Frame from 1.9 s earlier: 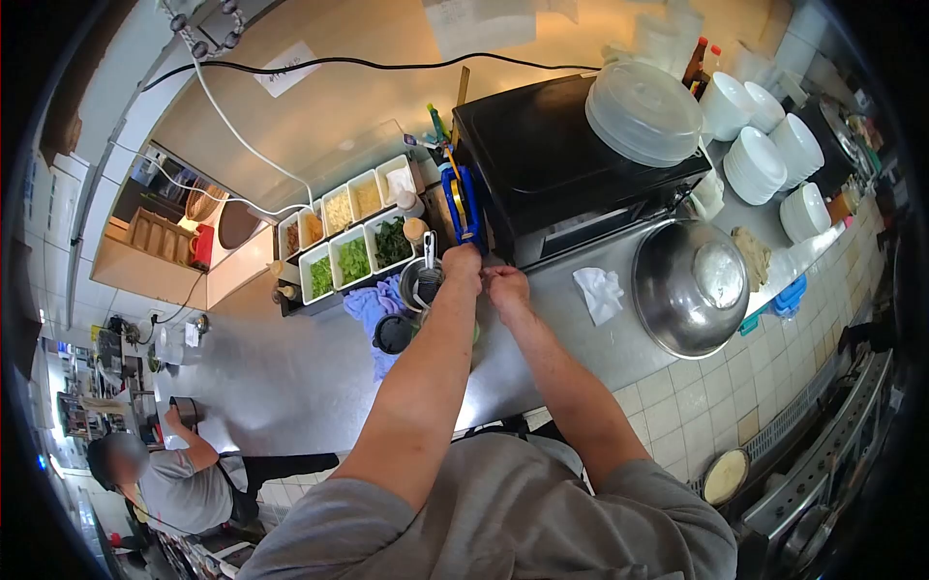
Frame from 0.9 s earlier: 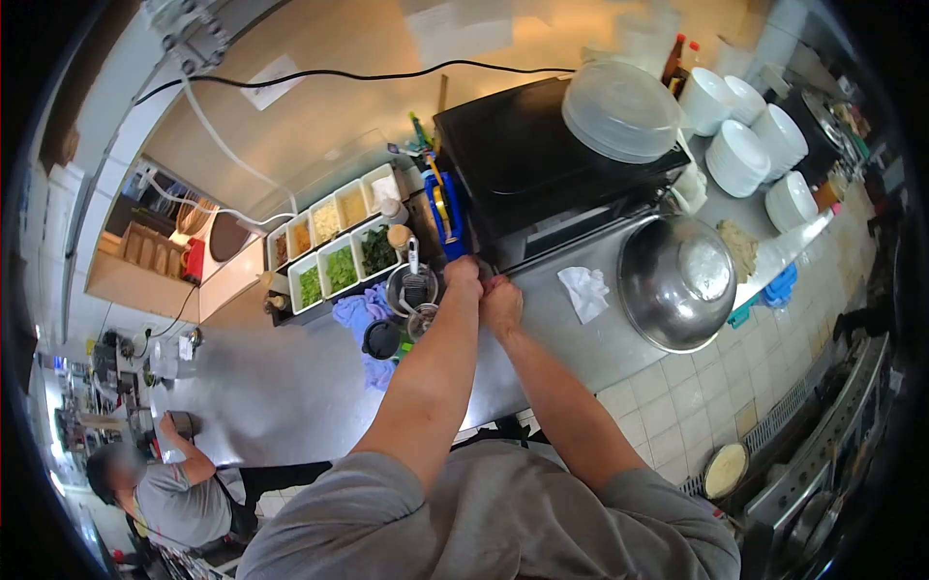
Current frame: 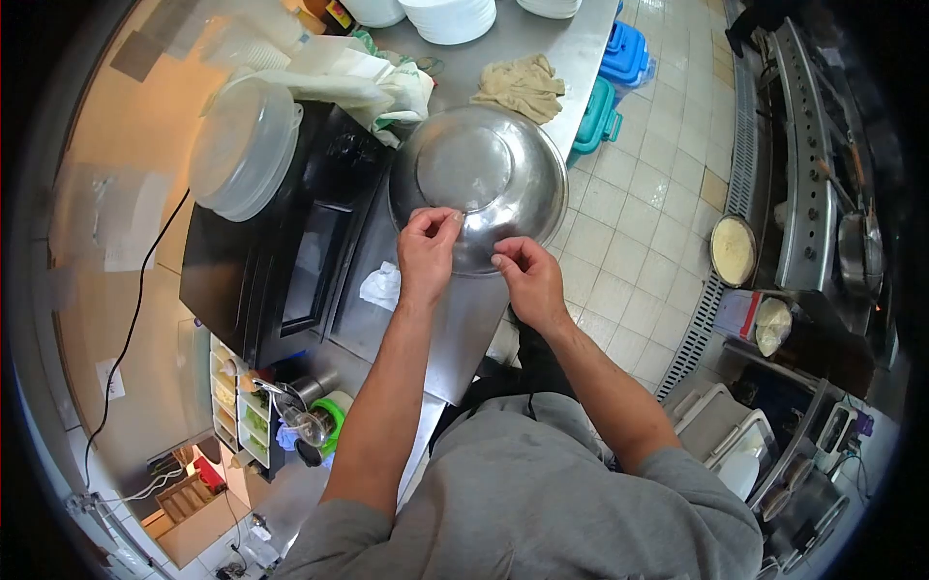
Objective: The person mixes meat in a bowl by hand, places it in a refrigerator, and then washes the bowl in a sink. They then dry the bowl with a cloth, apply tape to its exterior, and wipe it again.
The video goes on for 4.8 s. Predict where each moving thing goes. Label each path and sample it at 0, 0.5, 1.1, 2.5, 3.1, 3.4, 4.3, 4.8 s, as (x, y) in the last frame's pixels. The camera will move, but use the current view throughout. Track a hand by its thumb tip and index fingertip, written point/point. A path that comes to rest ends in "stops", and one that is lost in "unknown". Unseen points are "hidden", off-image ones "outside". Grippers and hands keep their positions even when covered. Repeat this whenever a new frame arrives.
strip of clear tape: (476, 235) (493, 200) (494, 201) (472, 210) hidden hidden hidden hidden
left hand: (455, 216)/(456, 215) (473, 192)/(467, 185) (476, 185)/(470, 181) (504, 268)/(478, 219) (243, 441)/(242, 427) (245, 454)/(246, 442) (283, 351)/(292, 352) (284, 354)/(287, 353)
right hand: (497, 259)/(500, 251) (513, 216)/(526, 212) (512, 218)/(524, 213) (496, 207)/(479, 182) (275, 389)/(277, 372) (262, 351)/(271, 343) (301, 368)/(303, 368) (304, 362)/(308, 357)

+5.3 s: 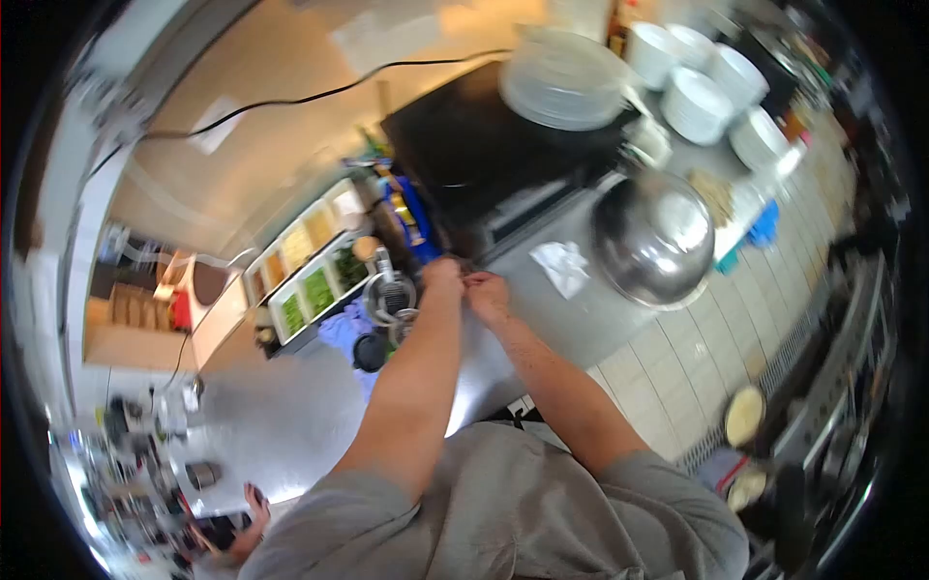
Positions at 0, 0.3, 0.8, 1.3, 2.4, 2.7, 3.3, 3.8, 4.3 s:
strip of clear tape: (463, 281) (532, 307) hidden hidden (693, 250) (692, 248) (688, 245) (684, 240) (678, 237)
left hand: (449, 259)/(448, 255) (510, 287)/(512, 290) (681, 302)/(680, 297) (751, 320)/(759, 307) (679, 256)/(676, 257) (678, 253)/(673, 253) (676, 248)/(670, 251) (667, 243)/(645, 238) (666, 234)/(662, 212)
right hand: (465, 283)/(465, 284) (537, 312)/(535, 313) (649, 308)/(641, 300) (717, 306)/(716, 295) (708, 257)/(709, 247) (706, 252)/(709, 239) (703, 250)/(707, 238) (703, 241)/(706, 232) (700, 239)/(711, 227)

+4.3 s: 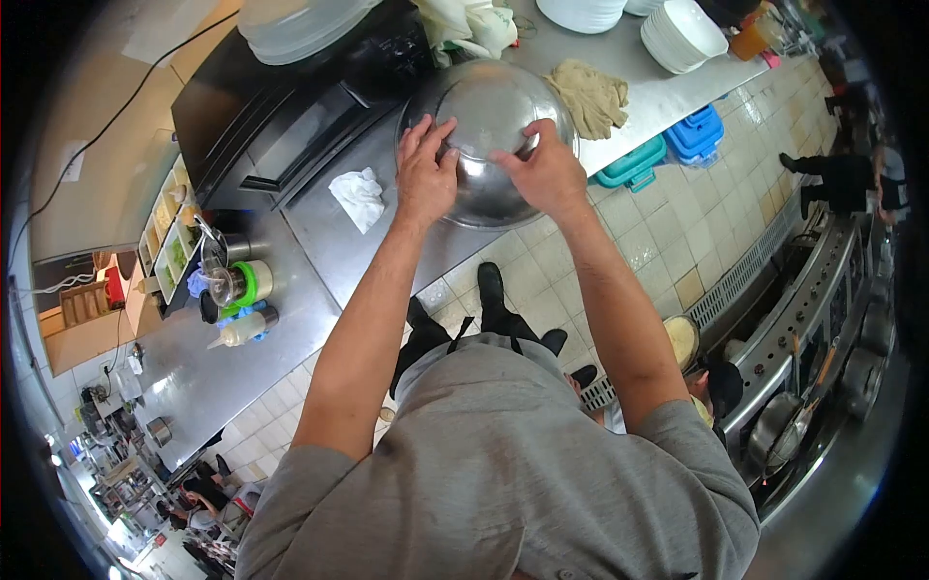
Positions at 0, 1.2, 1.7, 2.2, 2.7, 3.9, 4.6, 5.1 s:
left hand: (455, 153)/(450, 123) (284, 298)/(274, 274) (206, 368)/(205, 371) (140, 383)/(137, 387) (142, 379)/(140, 383) (261, 243)/(228, 240) (220, 230)/(235, 212) (223, 200)/(228, 202)
right hand: (505, 158)/(533, 138) (203, 233)/(217, 212) (214, 193)/(226, 191) (217, 191)/(229, 186) (217, 192)/(228, 189) (225, 205)/(232, 204) (230, 222)/(236, 223) (243, 227)/(243, 231)

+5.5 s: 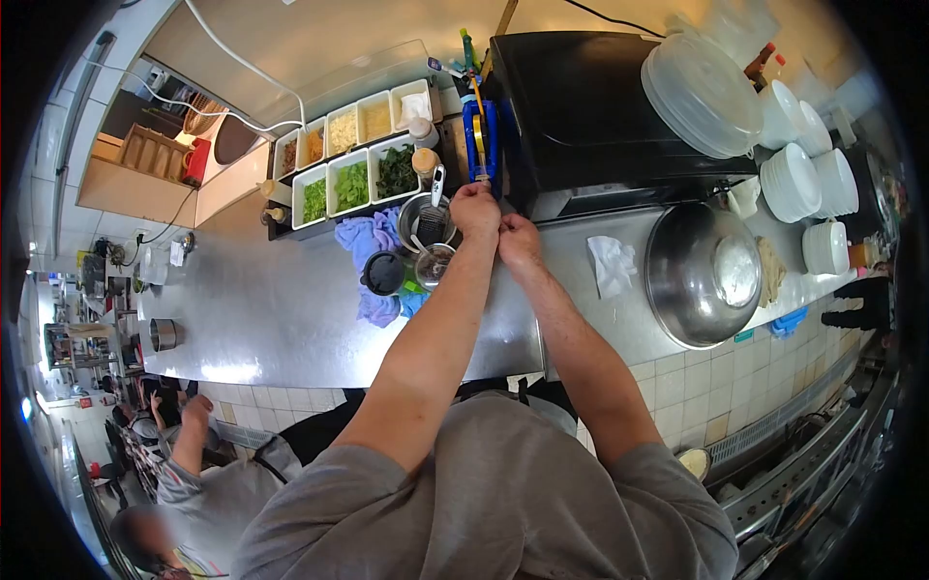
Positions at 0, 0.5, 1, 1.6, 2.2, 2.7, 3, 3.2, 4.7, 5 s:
large stainless steel bowl: (704, 274) (704, 274) (704, 274) (704, 274) (704, 274) (704, 274) (704, 274) (704, 274) (766, 333) (836, 371)
strip of clear tape: (498, 215) (519, 245) (693, 327) (730, 310) (730, 312) (732, 312) (735, 312) (733, 315) hidden hidden
left hand: (485, 183)/(485, 189) (506, 213)/(505, 214) (690, 304)/(686, 298) (738, 290)/(733, 285) (740, 291)/(736, 284) (742, 294)/(741, 278) (736, 303)/(750, 269) (733, 311)/(748, 267) (765, 364)/(782, 328) (862, 346)/(851, 326)
right hand: (498, 224)/(494, 225) (522, 256)/(518, 253) (697, 341)/(694, 340) (724, 326)/(729, 327) (724, 327)/(729, 332) (726, 326)/(730, 332) (725, 328)/(731, 338) (724, 333)/(731, 341) (785, 404)/(787, 390) (809, 478)/(812, 476)

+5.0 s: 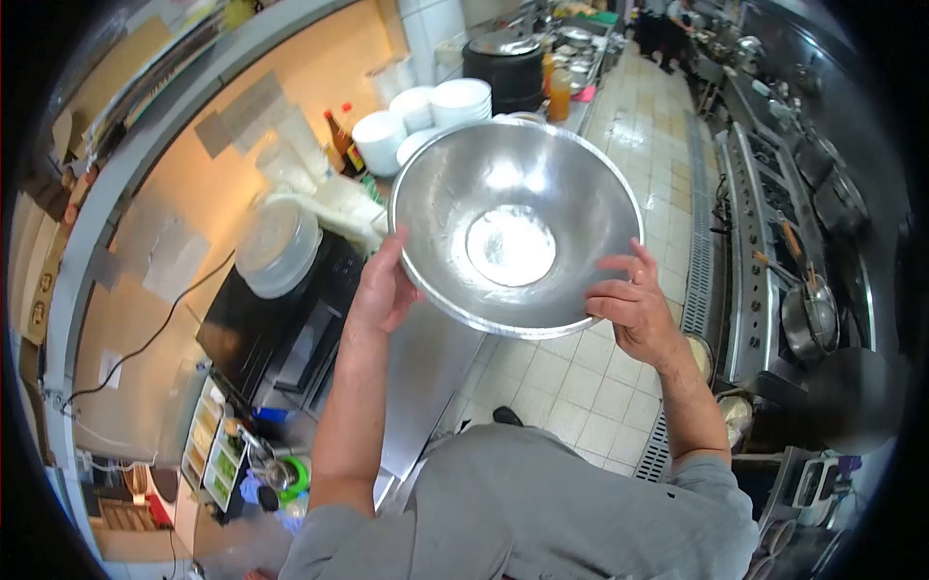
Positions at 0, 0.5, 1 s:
large stainless steel bowl: (515, 228) (666, 47) hidden
left hand: (401, 232)/(425, 220) (526, 136)/(500, 40) unknown
right hand: (604, 310)/(594, 310) (812, 249)/(811, 240) unknown

